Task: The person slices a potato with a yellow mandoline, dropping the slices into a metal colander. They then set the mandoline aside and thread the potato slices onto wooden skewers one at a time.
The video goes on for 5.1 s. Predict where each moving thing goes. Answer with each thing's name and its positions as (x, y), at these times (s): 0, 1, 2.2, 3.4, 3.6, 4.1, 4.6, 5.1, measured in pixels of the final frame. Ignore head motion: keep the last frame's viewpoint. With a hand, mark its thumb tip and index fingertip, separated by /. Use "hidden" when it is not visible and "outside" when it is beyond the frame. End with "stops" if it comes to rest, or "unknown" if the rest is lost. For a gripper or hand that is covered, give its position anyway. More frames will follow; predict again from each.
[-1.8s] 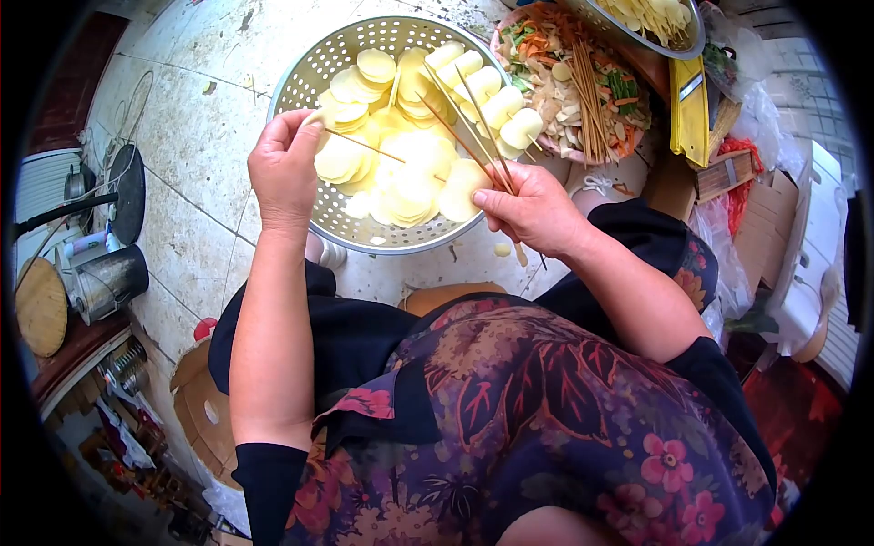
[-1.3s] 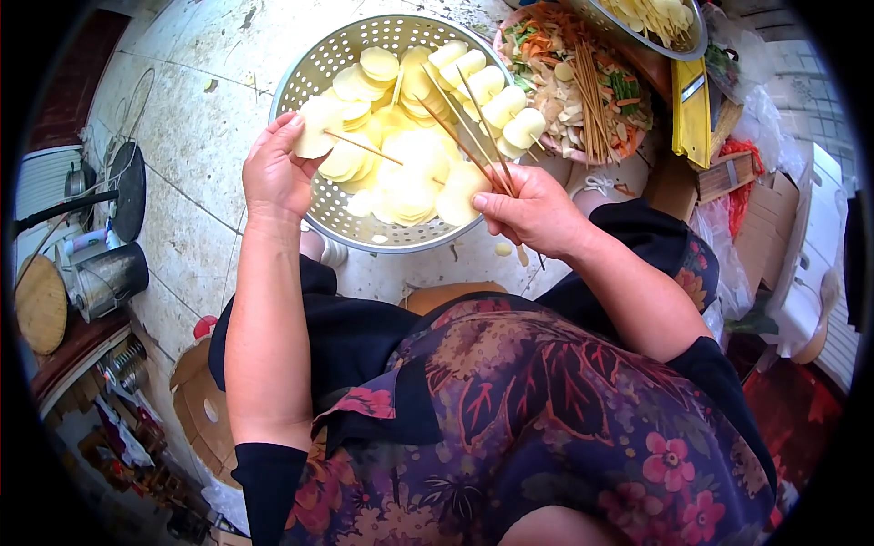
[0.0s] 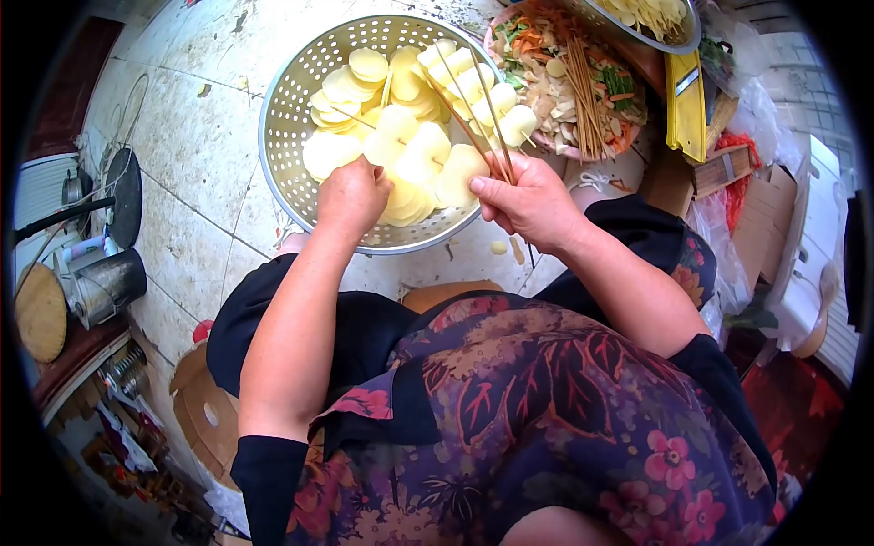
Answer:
bunch of wooden skewers: (497, 153) (490, 160) (490, 161) (524, 145) (526, 141) (496, 157) stops
wooden skewer with potato slices: (426, 156) (421, 170) (420, 168) (443, 138) (445, 130) (420, 163) stops
round potato slice: (391, 135) (381, 152) (384, 148) (410, 118) (412, 108) (381, 144) (372, 154) (375, 152)
round potato slice: hidden (297, 124) (347, 134) (378, 103) (379, 92) (341, 131) (331, 144) (334, 140)
left hand: (390, 187)/(376, 182) (286, 120)/(285, 110) (330, 120)/(341, 118) (484, 153)/(488, 127) (442, 148)/(438, 127) (279, 115)/(279, 106) stops
right hand: (470, 180)/(468, 184) (470, 196)/(465, 196) (467, 192)/(469, 199) (494, 170)/(495, 178) (496, 162)/(493, 170) (474, 191)/(480, 200) stops

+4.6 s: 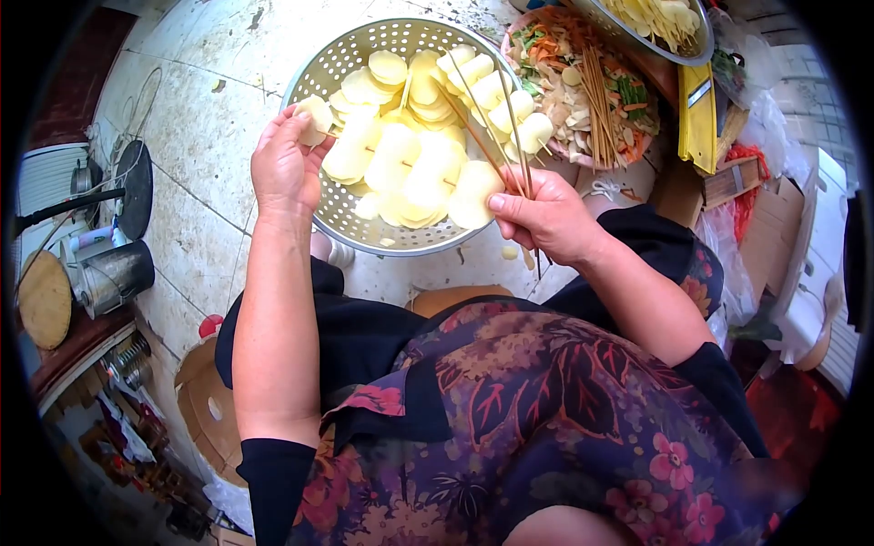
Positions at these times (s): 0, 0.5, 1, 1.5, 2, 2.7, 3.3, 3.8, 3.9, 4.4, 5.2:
bunch of wooden skewers: (512, 167) (514, 166) (512, 166) (503, 173) (505, 173) (511, 169) (516, 167) (573, 126) (576, 126) (560, 109) (474, 174)
wooden skewer with potato slices: (434, 173) (436, 171) (439, 170) (433, 180) (435, 176) (441, 172) (446, 168) (511, 102) stops
round potato slice: (393, 157) (396, 155) (402, 152) (392, 162) (394, 158) (405, 150) (410, 146) (488, 82) (495, 82) stops
round potato slice: (352, 145) (355, 141) (363, 139) (355, 150) (357, 144) (369, 136) (376, 128) (467, 65) (475, 66) stops
small potato slice: (313, 120) (311, 122) (332, 124) (325, 133) (324, 126) (345, 124) (353, 118) (452, 53) (460, 55) stops
left hand: (302, 114)/(300, 105) (299, 115)/(298, 107) (315, 116)/(323, 108) (308, 123)/(310, 114) (305, 120)/(304, 113) (333, 114)/(348, 115) (365, 116)/(356, 106) (413, 159)/(406, 148) (420, 174)/(414, 161) (411, 192)/(392, 171) (400, 147)/(396, 138)
right hand: (489, 199)/(491, 206) (491, 198)/(495, 206) (490, 198)/(491, 201) (487, 207)/(482, 207) (488, 205)/(483, 205) (491, 203)/(488, 203) (496, 195)/(493, 199) (547, 137)/(548, 141) (550, 134)/(552, 139) (565, 143)/(559, 142) (484, 204)/(475, 213)

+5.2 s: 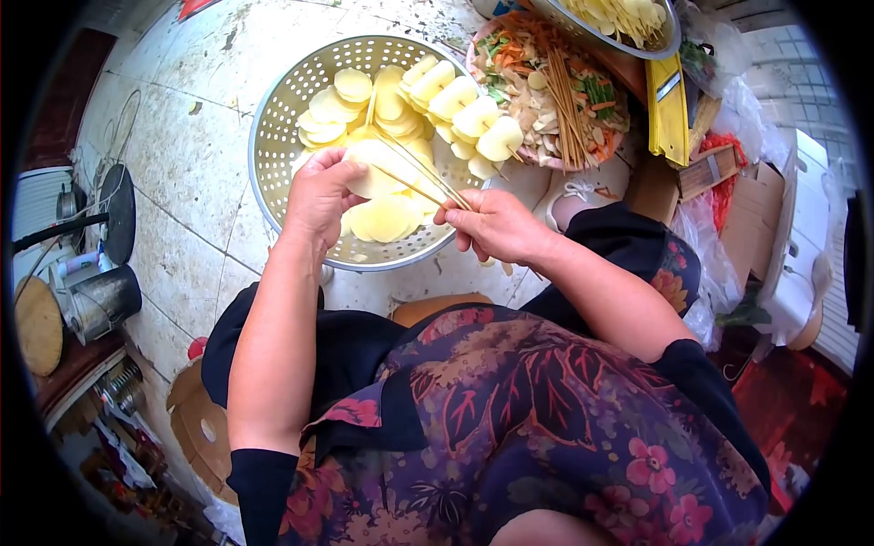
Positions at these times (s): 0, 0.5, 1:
round potato slice: (366, 168) (350, 155) (380, 172)
left hand: (364, 164)/(361, 155) (342, 152)/(342, 141) (366, 161)/(371, 158)

